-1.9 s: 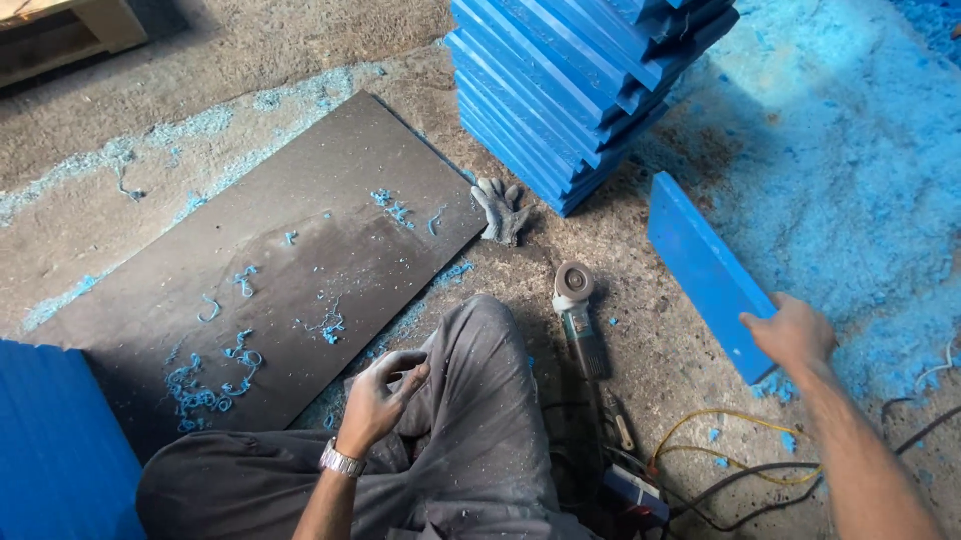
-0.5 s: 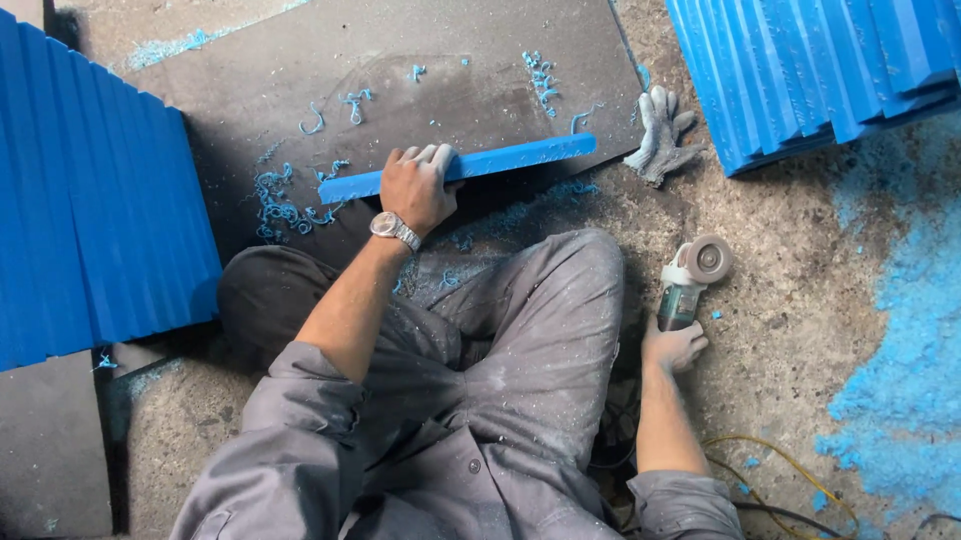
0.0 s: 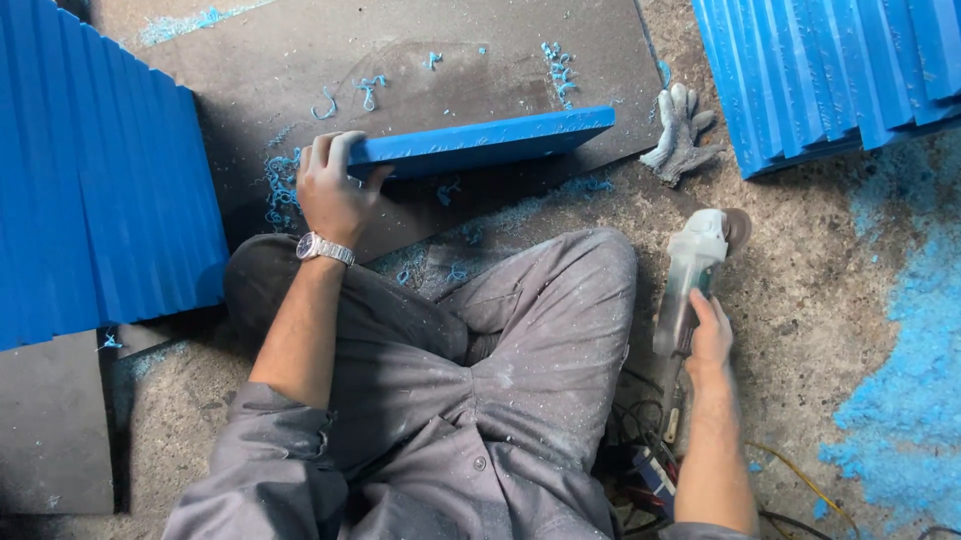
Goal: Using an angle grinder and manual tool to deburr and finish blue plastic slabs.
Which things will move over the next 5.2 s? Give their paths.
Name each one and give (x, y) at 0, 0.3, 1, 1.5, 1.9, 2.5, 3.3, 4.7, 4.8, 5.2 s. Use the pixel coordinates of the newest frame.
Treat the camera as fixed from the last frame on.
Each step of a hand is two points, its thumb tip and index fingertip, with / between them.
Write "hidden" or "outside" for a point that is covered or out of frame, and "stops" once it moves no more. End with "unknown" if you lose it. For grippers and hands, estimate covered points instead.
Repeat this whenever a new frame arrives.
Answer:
blue plastic slab with four holes: (473, 144) (479, 150) (493, 151) (491, 151) (488, 151) (482, 151) (478, 152) (484, 152) (464, 154) (482, 152)
angle grinder: (691, 278) (694, 223) (667, 200) (665, 198) (611, 199) (581, 200) (480, 207) (502, 211) (530, 206) (438, 217)
left hand: (389, 172)/(364, 139) (391, 175)/(358, 145) (394, 181)/(377, 150) (398, 179)/(377, 149) (400, 178)/(378, 149) (398, 180)/(377, 150) (384, 189)/(366, 158) stops
right hand: (688, 295)/(688, 289) (684, 273)/(668, 243) (629, 223)/(650, 205) (625, 226)/(648, 205) (581, 235)/(610, 204) (545, 242)/(579, 206) (450, 260)/(477, 217) (450, 269)/(474, 229) (465, 261)/(495, 230) (399, 280)/(424, 225)

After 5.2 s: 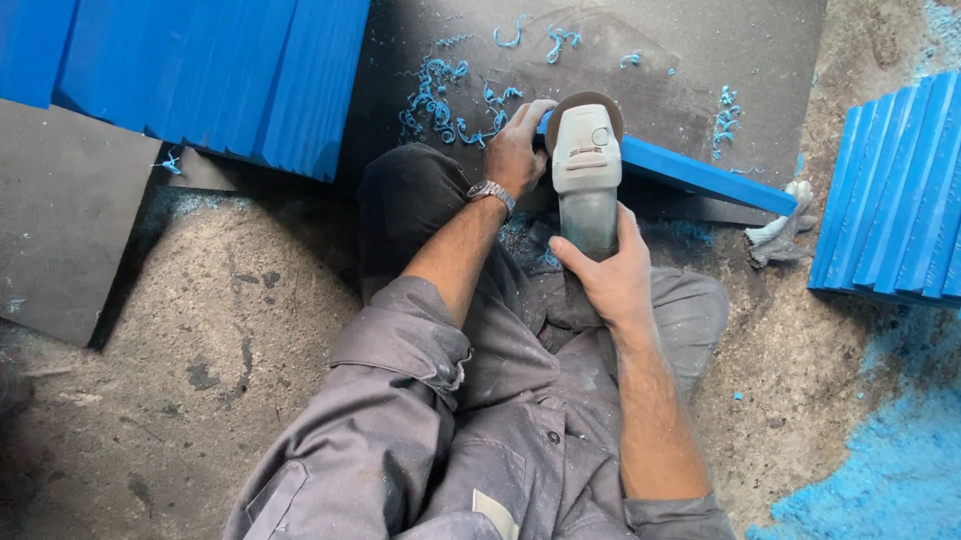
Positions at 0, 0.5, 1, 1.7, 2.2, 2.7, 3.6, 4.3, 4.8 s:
blue plastic slab with four holes: (664, 165) (670, 169) (676, 174) (656, 176) (747, 150) (703, 151) (708, 165) (702, 158) (701, 162)
angle grinder: (587, 199) (585, 192) (618, 230) (787, 292) (818, 380) (808, 373) (814, 316) (778, 291) (689, 256)
left hand: (540, 148)/(554, 106) (543, 147)/(552, 105) (547, 151)/(561, 114) (539, 154)/(560, 118) (669, 130)/(669, 88) (734, 177)/(793, 150) (629, 160)/(654, 118) (619, 154)/(652, 118) (616, 159)/(649, 121)
right hand: (558, 243)/(602, 205) (555, 237)/(589, 203) (596, 269)/(608, 242) (774, 305)/(767, 289) (799, 386)/(796, 356) (768, 392)/(784, 354) (771, 332)/(789, 302) (732, 313)/(755, 281) (649, 296)/(693, 257)

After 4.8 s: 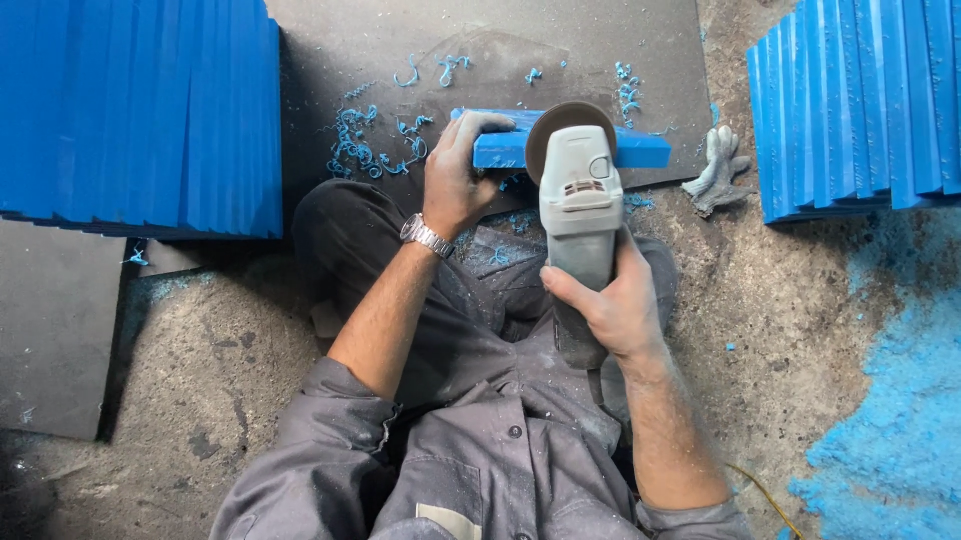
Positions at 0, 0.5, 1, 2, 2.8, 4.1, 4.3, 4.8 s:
angle grinder: (580, 229) (612, 237) (639, 248) (543, 293) (775, 320) (713, 224) (713, 217) (677, 208)
left hand: (494, 165)/(502, 125) (497, 166)/(499, 121) (505, 165)/(500, 123) (525, 190)/(508, 149) (509, 161)/(511, 122) (467, 161)/(450, 131) stops
right hand: (554, 276)/(586, 229) (574, 273)/(600, 237) (595, 276)/(615, 245) (530, 339)/(537, 295) (773, 316)/(760, 298) (690, 235)/(697, 226) (689, 223)/(698, 213) (651, 221)/(665, 206)

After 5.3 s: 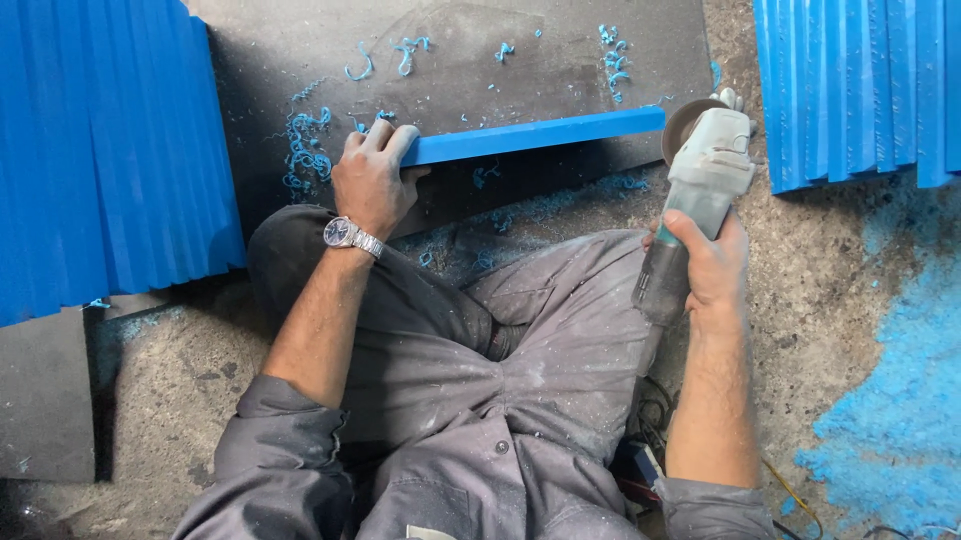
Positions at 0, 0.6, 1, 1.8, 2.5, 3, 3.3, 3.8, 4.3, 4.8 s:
blue plastic slab with four holes: (526, 137) (525, 142) (510, 146) (493, 146) (513, 134) (519, 135) (529, 132) (527, 135) (506, 141) (520, 146)
angle grinder: (697, 202) (673, 193) (556, 203) (539, 205) (473, 195) (434, 209) (482, 202) (428, 238) (644, 197) (663, 227)
left hand: (422, 169)/(413, 136) (423, 167)/(416, 138) (419, 166)/(414, 139) (403, 173)/(405, 140) (395, 166)/(390, 133) (395, 170)/(389, 133) (392, 170)/(390, 132) (414, 170)/(398, 139) (409, 179)/(397, 142) (412, 179)/(401, 145)
right hand: (668, 215)/(679, 198) (642, 209)/(662, 186) (537, 235)/(561, 201) (511, 235)/(526, 202) (449, 227)/(468, 191) (417, 239)/(434, 197) (448, 228)/(467, 199) (415, 252)/(422, 236) (632, 192)/(626, 193) (659, 229)/(659, 210)

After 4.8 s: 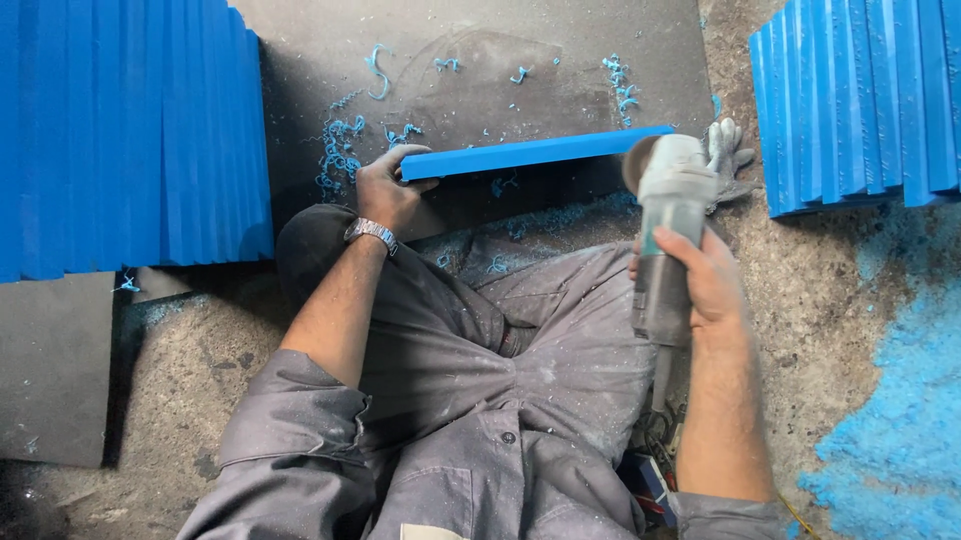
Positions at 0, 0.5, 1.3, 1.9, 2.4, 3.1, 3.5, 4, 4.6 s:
blue plastic slab with four holes: (536, 153) (532, 149) (552, 104) (605, 145) (579, 158) (567, 156) (578, 148) (632, 161) (655, 210)
angle grinder: (670, 228) (715, 196) (749, 295) (749, 284) (651, 317) (647, 304) (784, 317) (805, 360) (778, 339)
left hand: (433, 179)/(426, 146) (430, 178)/(423, 146) (614, 114)/(640, 74) (552, 170)/(539, 122) (517, 191)/(532, 149) (530, 203)/(534, 161) (529, 189)/(546, 150) (713, 206)/(741, 183) (615, 200)/(645, 180)
right hand: (666, 228)/(665, 214) (706, 188)/(691, 190) (710, 297)/(695, 271) (711, 297)/(695, 268) (631, 328)/(620, 296) (641, 310)/(632, 286) (796, 325)/(771, 295) (824, 407)/(796, 346) (714, 367)/(780, 351)

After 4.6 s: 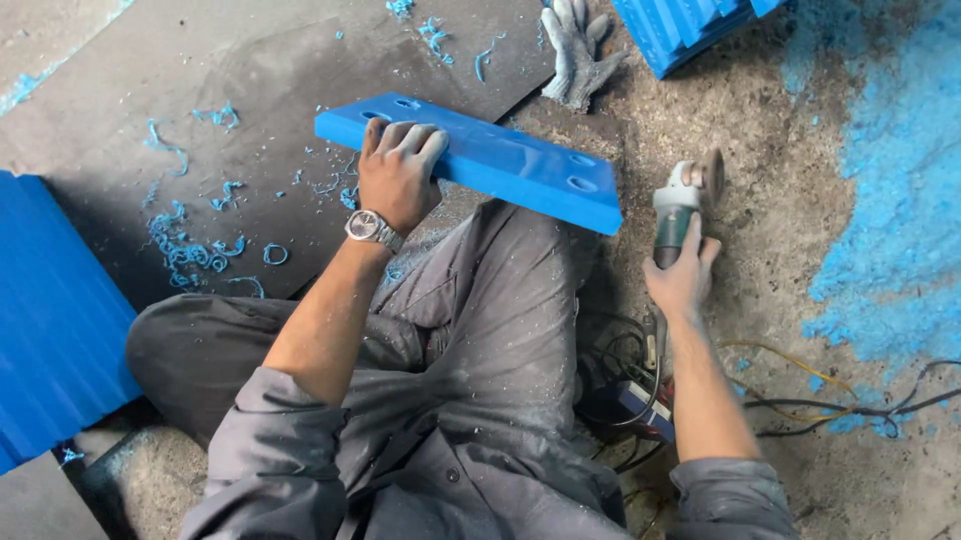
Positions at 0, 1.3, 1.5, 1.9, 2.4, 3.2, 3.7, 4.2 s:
blue plastic slab with four holes: (473, 159) (395, 138) (398, 138) (390, 146) (364, 159) (342, 161) stops
angle grinder: (680, 213) (640, 205) stops
small manual deburring tool: (650, 343) (650, 343) (650, 343) (650, 343) (694, 304) (443, 157) (430, 151) (423, 142)
left hand: (429, 169)/(443, 135) (363, 172)/(352, 148) (363, 175)/(351, 147) (353, 183)/(349, 148) (344, 207)/(350, 166) (387, 241)/(371, 167) (374, 218)/(375, 163) (382, 211)/(377, 163)
right hand: (646, 261)/(701, 216) (642, 275)/(638, 223) (648, 267)/(637, 223) (643, 286)/(676, 252) (675, 314)/(696, 316) (459, 166)/(466, 148) (449, 156)/(458, 139) (447, 143)/(460, 130)

